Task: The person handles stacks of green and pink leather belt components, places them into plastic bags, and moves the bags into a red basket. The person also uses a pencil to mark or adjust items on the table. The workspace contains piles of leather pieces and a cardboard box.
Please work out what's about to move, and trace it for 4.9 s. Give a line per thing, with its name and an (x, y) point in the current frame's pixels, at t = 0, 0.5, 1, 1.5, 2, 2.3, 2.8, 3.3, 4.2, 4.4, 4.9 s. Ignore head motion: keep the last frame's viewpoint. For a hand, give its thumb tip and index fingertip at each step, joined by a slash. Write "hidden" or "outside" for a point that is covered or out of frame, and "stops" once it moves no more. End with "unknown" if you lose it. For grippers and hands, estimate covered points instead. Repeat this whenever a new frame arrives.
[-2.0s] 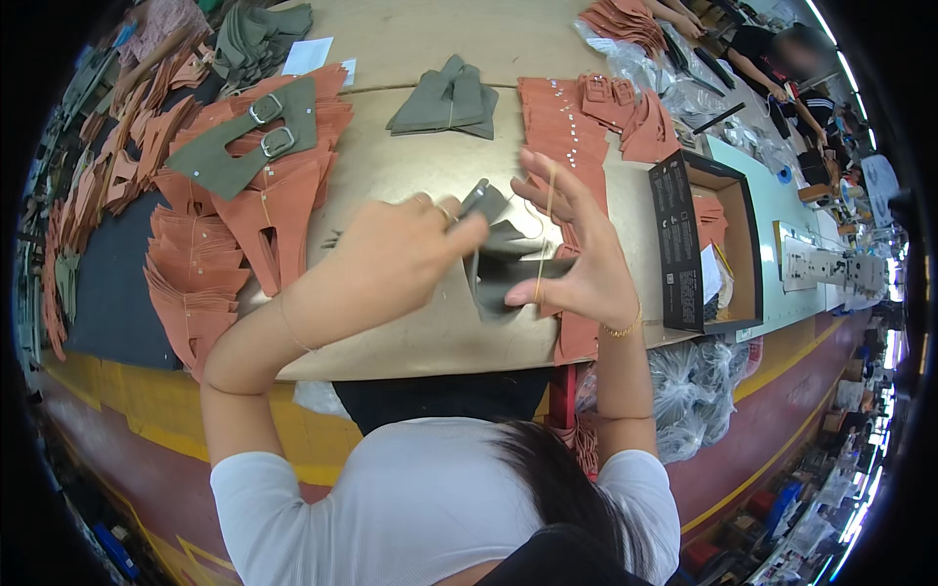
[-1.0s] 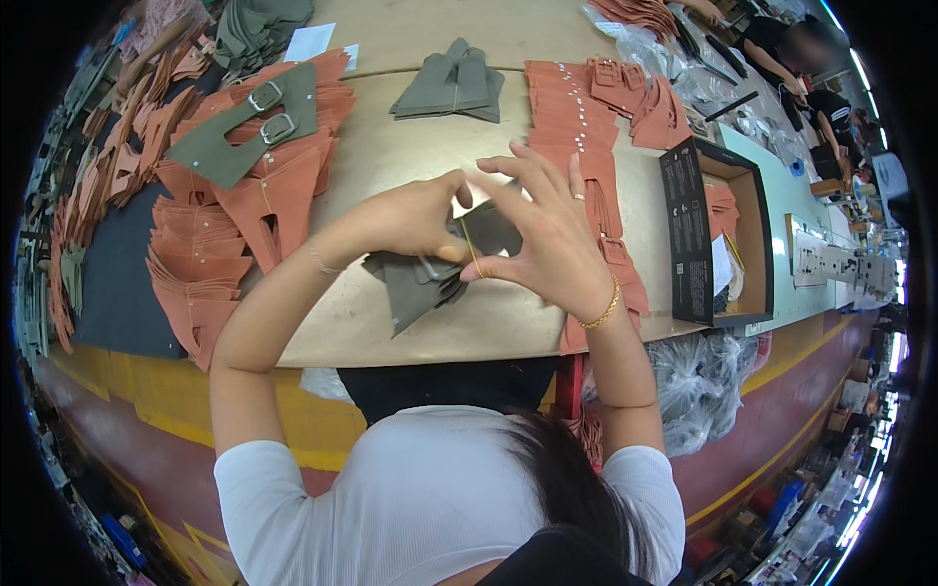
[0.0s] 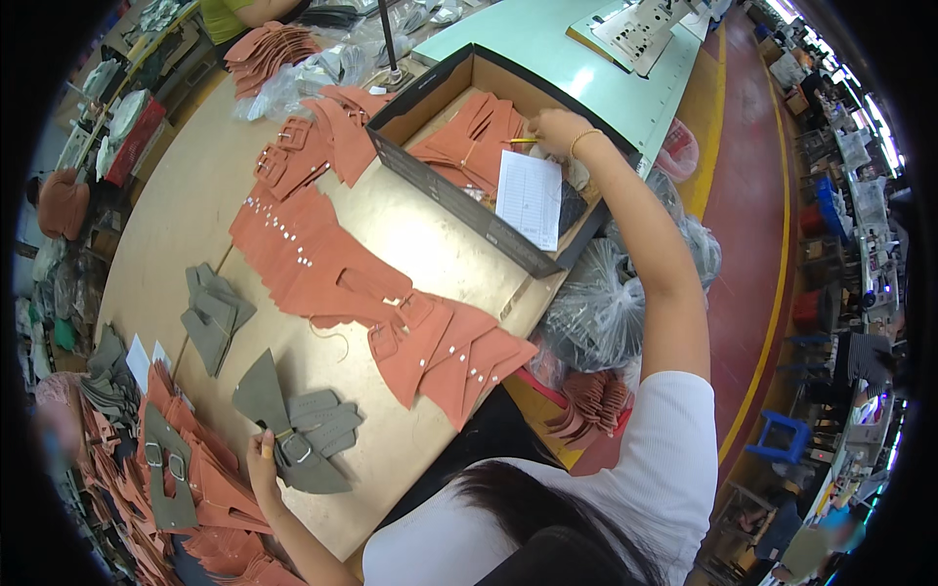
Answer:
bundle of green leather straps with buckles: (296, 426) (291, 444) (295, 447) (304, 448) (308, 450) (310, 446) (303, 422) (303, 452) (304, 452) (304, 452) (313, 430)
yellow and black pencil: (528, 141) (505, 84) (453, 122) (478, 116) (477, 114) (477, 102) (502, 87) (516, 76) (514, 70) (515, 69) (530, 76)
gray paper tag with hole: hidden hidden hidden (461, 146) (462, 138) (463, 137) (465, 116) (467, 93) (487, 109) (465, 101) (473, 89)
yellow rubber band: (281, 434) (279, 449) (282, 453) (288, 453) (292, 454) (294, 452) (290, 431) (291, 465) (294, 463) (294, 463) (303, 449)
banded bundle of pink leather pieces: (469, 142) (469, 142) (469, 149) (494, 156) (465, 151) stops
left hand: (268, 430)/(273, 437) (264, 441)/(266, 450) (267, 444)/(266, 452) (272, 446)/(272, 450) (273, 446)/(273, 450) (276, 440)/(277, 449) (254, 437)/(275, 437) (274, 471)/(279, 473) (286, 498)/(270, 491) (290, 501)/(275, 496) (305, 458)/(298, 461)
right hand: (540, 137)/(533, 133) (499, 77)/(488, 65) (427, 139)/(441, 130) (486, 114)/(488, 109) (463, 132)/(466, 107) (466, 115)/(475, 113) (490, 96)/(480, 94) (496, 74)/(492, 71) (497, 81)/(499, 83) (492, 85)/(493, 92) (500, 76)/(506, 51)

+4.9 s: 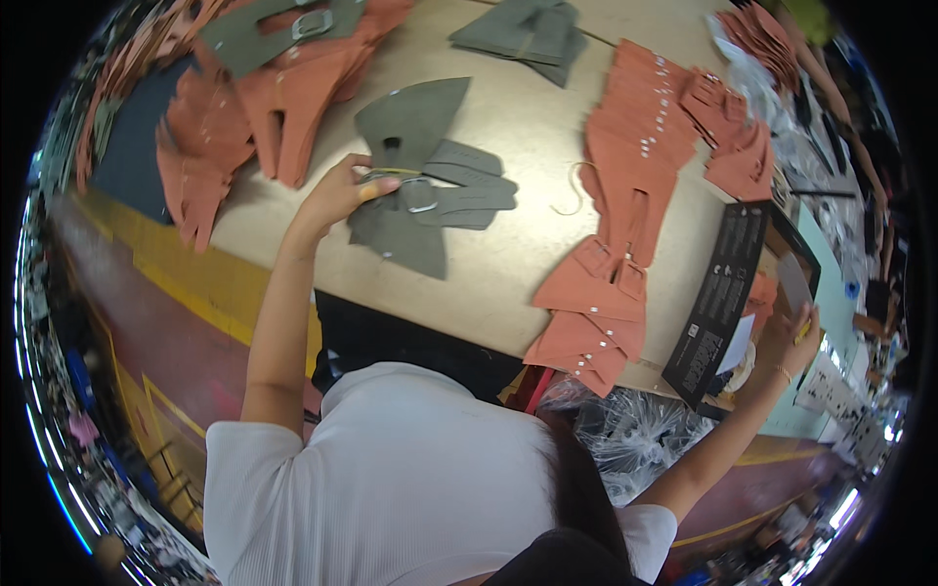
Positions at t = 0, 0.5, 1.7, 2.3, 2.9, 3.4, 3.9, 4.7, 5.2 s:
bundle of green leather straps with buckles: (422, 177) (415, 188) (375, 168) (371, 178) (370, 182) (371, 172) stops
yellow and black pencil: (805, 328) (713, 322) (535, 244) (535, 245) (559, 268) (537, 257) (534, 253) (541, 253) (551, 252)
gray paper tag with hole: (793, 281) (642, 277) (497, 245) stops
yellow rubber band: (396, 173) (409, 200) hidden hidden hidden (358, 187) stops
left hand: (398, 185)/(375, 170) (388, 202)/(387, 167) (437, 224)/(383, 142) (381, 206)/(370, 145) (401, 221)/(388, 158) (480, 336)/(484, 278) (486, 335)/(488, 279) (486, 335)/(487, 281) (487, 322)/(488, 273)
right hand: (803, 303)/(818, 302) (685, 272)/(685, 258) (525, 224)/(530, 210) (525, 223)/(530, 209) (556, 222)/(573, 205) (495, 231)/(517, 254) (494, 231)/(512, 254) (502, 226)/(519, 249) (520, 217)/(524, 234)

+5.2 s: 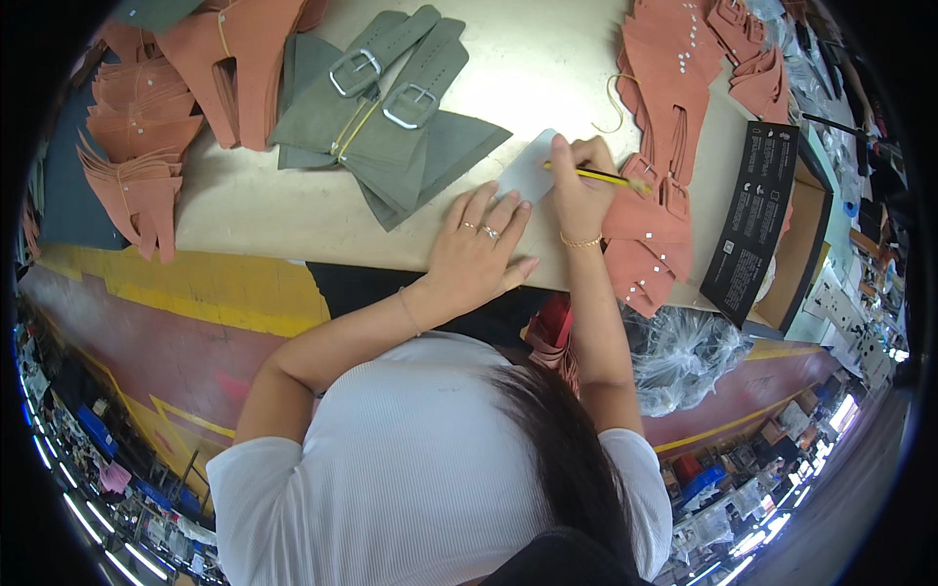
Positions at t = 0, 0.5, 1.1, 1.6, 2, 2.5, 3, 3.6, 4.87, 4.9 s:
yellow and black pencil: (596, 176) (562, 191) (574, 254) (590, 254) (584, 214) (571, 244) (636, 276) (624, 272) (583, 272) (582, 271)
gray paper tag with hole: (529, 170) (520, 182) (537, 212) (524, 212) (565, 137) (552, 166) (566, 185) (567, 187) (547, 174) (546, 173)
left hand: (529, 259)/(525, 204) (523, 199)/(524, 163) (551, 207)/(549, 191) (551, 195)/(543, 187) (537, 132)/(538, 129) (556, 174)/(568, 148) (572, 189)/(579, 132) (580, 191)/(581, 155) (516, 182)/(504, 157) (514, 180)/(502, 151)
right hand: (556, 138)/(562, 156) (548, 168)/(566, 133) (558, 218)/(569, 210) (551, 213)/(560, 197) (528, 182)/(621, 107) (530, 198)/(573, 132) (589, 200)/(603, 159) (596, 187)/(593, 158) (560, 197)/(578, 181) (563, 195)/(583, 180)

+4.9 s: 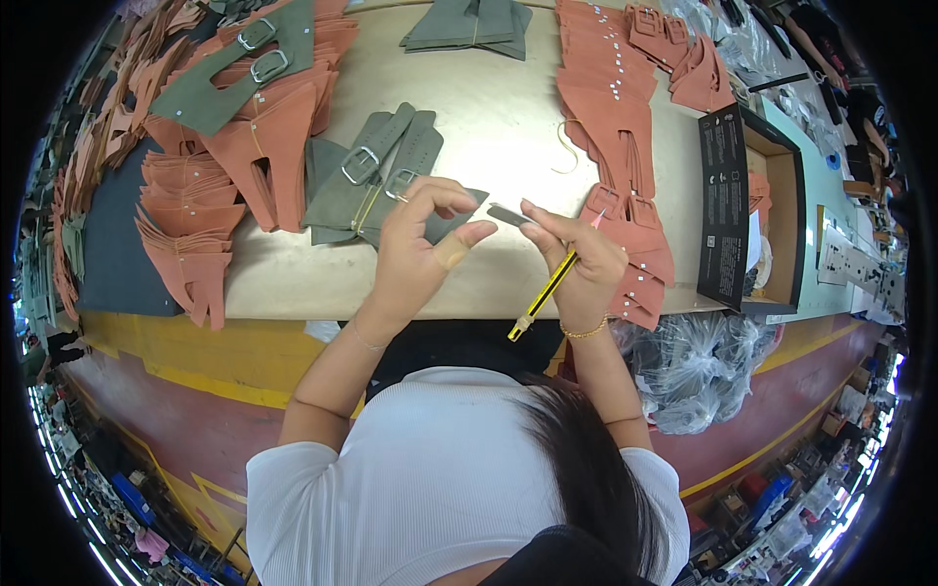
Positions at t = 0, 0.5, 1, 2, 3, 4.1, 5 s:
yellow and black pencil: (551, 283) (537, 302) (547, 279) (554, 286) (488, 266) (388, 221) (602, 203)
gray paper tag with hole: (510, 215) (487, 259) (473, 271) (474, 277) (431, 268) (382, 208) (373, 209)
torn half of gray paper tag: hidden hidden (515, 269) (520, 277) (473, 132) (473, 132) (491, 139)
left hand: (482, 224)/(468, 204) (479, 246)/(474, 212) (481, 254)/(489, 217) (490, 268)/(485, 273) (426, 270)/(414, 235) (375, 218)/(372, 212) (488, 165)/(493, 143)
right hand: (521, 227)/(534, 212) (482, 298)/(492, 235) (489, 271)/(499, 252) (492, 290)/(504, 264) (448, 266)/(445, 238) (398, 201)/(402, 189) (557, 165)/(564, 179)

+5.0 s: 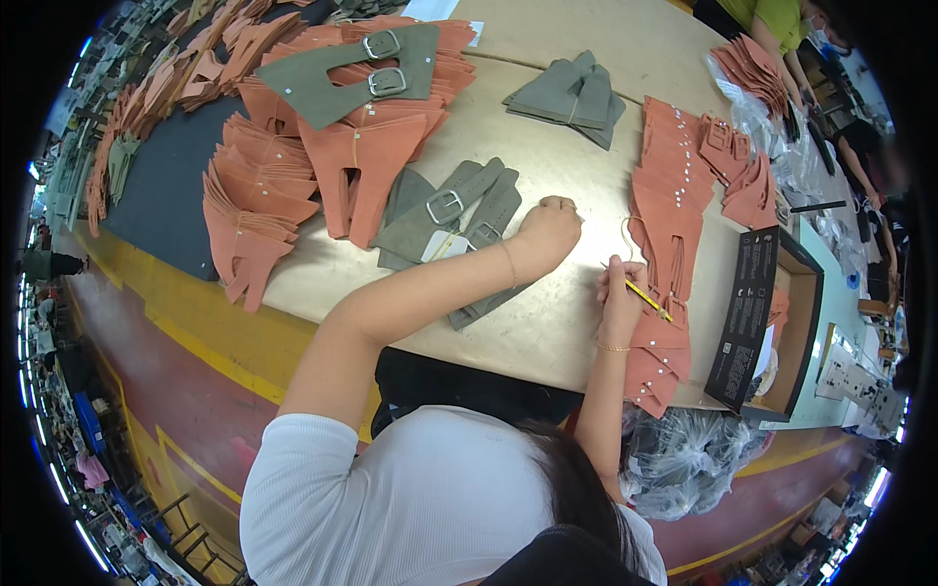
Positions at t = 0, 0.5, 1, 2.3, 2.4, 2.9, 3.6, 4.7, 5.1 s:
yellow and black pencil: (643, 297) (641, 297) (651, 301) (603, 277) (607, 278) (608, 278) (572, 287) (595, 174) (587, 177)
torn half of gray paper tag: (567, 218) (573, 223) hidden (565, 264) (566, 265) (565, 267) (566, 270) (605, 146) (587, 155)
left hand: (552, 238)/(561, 219) (567, 264)/(573, 245) (576, 248)/(579, 231) (557, 324)/(562, 293) (558, 325)/(563, 293) (559, 325)/(564, 290) (579, 149)/(575, 143) (575, 146)/(566, 144) (575, 134)/(570, 124)
right hand: (614, 255)/(616, 268) (617, 259)/(616, 276) (630, 264)/(625, 280) (577, 255)/(584, 275) (579, 255)/(586, 275) (579, 259)/(586, 273) (573, 272)/(591, 256) (609, 152)/(618, 152) (597, 168)/(599, 167)

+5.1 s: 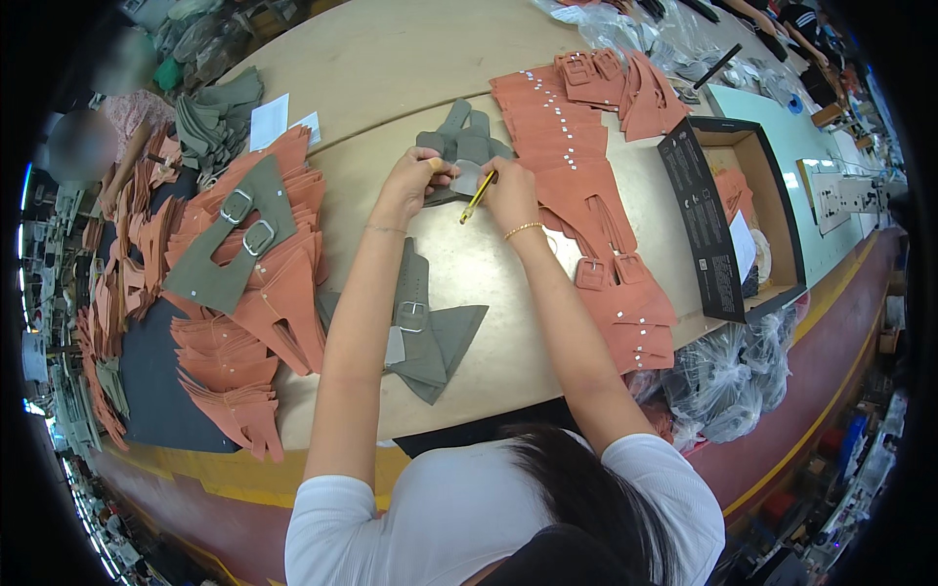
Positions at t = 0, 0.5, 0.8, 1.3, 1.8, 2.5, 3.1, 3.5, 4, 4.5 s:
bundle of plain green leather pieces: (460, 149) (460, 149) (452, 158) (400, 236) (372, 309) (380, 319) stops
flat green leather piece with two buckles: (234, 237) (234, 237) (234, 237) (234, 237) (234, 237) (234, 237) (234, 237) (232, 230) (205, 190) (283, 241)
yellow and black pencil: (478, 195) (461, 196) (493, 215) (640, 300) (707, 305) (698, 208) (785, 191) (778, 219) (795, 276) (729, 264)
torn half of gray paper tag: (465, 177) (454, 175) (460, 178) (409, 247) (367, 324) (381, 340) stops
left hand: (446, 162)/(437, 155) (415, 162)/(415, 162) (441, 176)/(406, 171) (359, 250)/(350, 201) (334, 340)/(313, 310) (492, 295)/(514, 237) (259, 307)/(227, 266) (257, 266)/(235, 236) (179, 218)/(187, 203) (206, 217)/(280, 213)
right hand: (482, 181)/(483, 179) (470, 170)/(476, 171) (467, 185)/(469, 173) (613, 240)/(595, 238) (698, 255)/(692, 261) (703, 200)/(715, 186) (776, 167)/(764, 164) (762, 188)/(757, 177) (784, 256)/(768, 266) (717, 241)/(707, 255)

